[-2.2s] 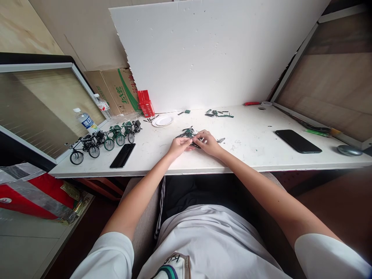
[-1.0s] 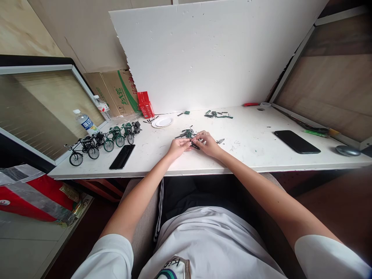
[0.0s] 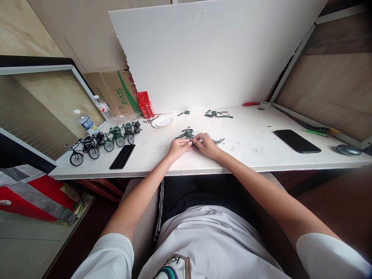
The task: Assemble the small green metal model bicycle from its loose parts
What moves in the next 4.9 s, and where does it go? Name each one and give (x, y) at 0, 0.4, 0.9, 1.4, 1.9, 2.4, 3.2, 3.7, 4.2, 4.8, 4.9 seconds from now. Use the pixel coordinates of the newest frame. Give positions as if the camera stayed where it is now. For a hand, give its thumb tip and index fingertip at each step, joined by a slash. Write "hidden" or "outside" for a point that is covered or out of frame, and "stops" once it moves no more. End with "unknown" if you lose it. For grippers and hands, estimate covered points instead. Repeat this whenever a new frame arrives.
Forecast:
thin silver screwdriver: hidden hidden hidden hidden (208, 140) (208, 140) (208, 138) (203, 132) (200, 137) stops
left hand: (194, 143)/(191, 140) (194, 143)/(192, 141) (194, 142)/(192, 141) (194, 142)/(192, 140) (191, 139)/(190, 139) (188, 137)/(186, 136) (188, 136)/(186, 136) (187, 136)/(185, 136) (188, 138)/(186, 135) stops
right hand: (193, 140)/(193, 143) (193, 140)/(193, 143) (192, 140)/(193, 143) (192, 140)/(192, 143) (206, 134)/(207, 137) (206, 143)/(211, 142) (203, 140)/(205, 142) (200, 132)/(199, 132) (196, 137)/(194, 137) stops

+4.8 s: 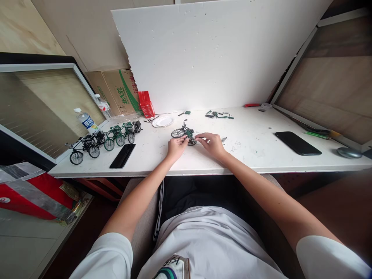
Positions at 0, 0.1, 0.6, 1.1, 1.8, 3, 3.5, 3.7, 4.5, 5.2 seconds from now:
right hand: (196, 138)/(194, 138) (196, 139)/(194, 138) (195, 140)/(194, 140) (196, 138)/(201, 146) (195, 142)/(196, 141) (195, 142)/(197, 143) (194, 142)/(197, 143) (195, 143)/(196, 141) (195, 142)/(197, 143) (194, 142)/(195, 144)

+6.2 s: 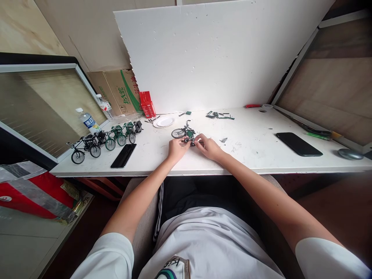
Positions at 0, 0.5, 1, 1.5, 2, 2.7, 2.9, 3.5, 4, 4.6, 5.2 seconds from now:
thin silver screwdriver: (198, 140) (198, 140) (198, 140) (198, 140) (198, 140) (198, 140) (199, 140) (203, 135) (206, 131) (205, 137) (199, 135)
right hand: (196, 142)/(195, 142) (195, 142)/(195, 141) (195, 142)/(195, 141) (195, 142)/(198, 144) (195, 142)/(197, 143) (195, 141)/(199, 144) (196, 140)/(198, 143) (198, 137)/(201, 136) (197, 139)/(205, 138) (195, 142)/(204, 142) (201, 136)/(197, 138)

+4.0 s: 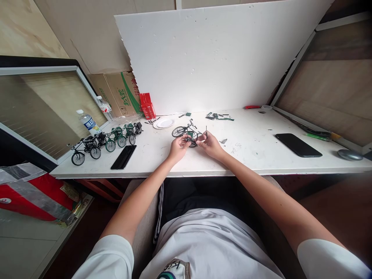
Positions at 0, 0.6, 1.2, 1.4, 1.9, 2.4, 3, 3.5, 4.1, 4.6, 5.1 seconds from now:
thin silver screwdriver: (206, 133) (204, 138) (199, 136) (199, 138) (197, 139) stops
right hand: (196, 140)/(205, 139) (195, 143)/(203, 143) (200, 137)/(197, 139) (198, 139)/(194, 137) (201, 137)/(199, 141) (197, 139)/(197, 141) (197, 139)/(198, 143) (197, 139)/(198, 144) (197, 140)/(200, 142) (197, 139)/(201, 146) (197, 141)/(198, 142)

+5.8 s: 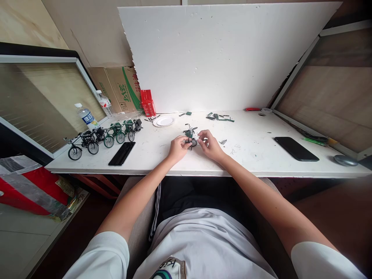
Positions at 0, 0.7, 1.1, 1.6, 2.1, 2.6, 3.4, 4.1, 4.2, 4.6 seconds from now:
thin silver screwdriver: (202, 139) (211, 138) (208, 140) (205, 140) (203, 140) (207, 141) (207, 141) hidden hidden hidden
small gray metal bicycle part: (223, 142) hidden hidden hidden hidden (223, 141) (218, 133) (198, 139) (197, 138) (194, 141)
right hand: (198, 140)/(199, 136) (210, 139)/(208, 139) (209, 140)/(206, 141) (204, 141)/(200, 140) (203, 142)/(198, 139) (224, 145)/(219, 142) (218, 132)/(212, 132) (198, 139)/(196, 136) (198, 140)/(196, 138) (198, 142)/(195, 142)

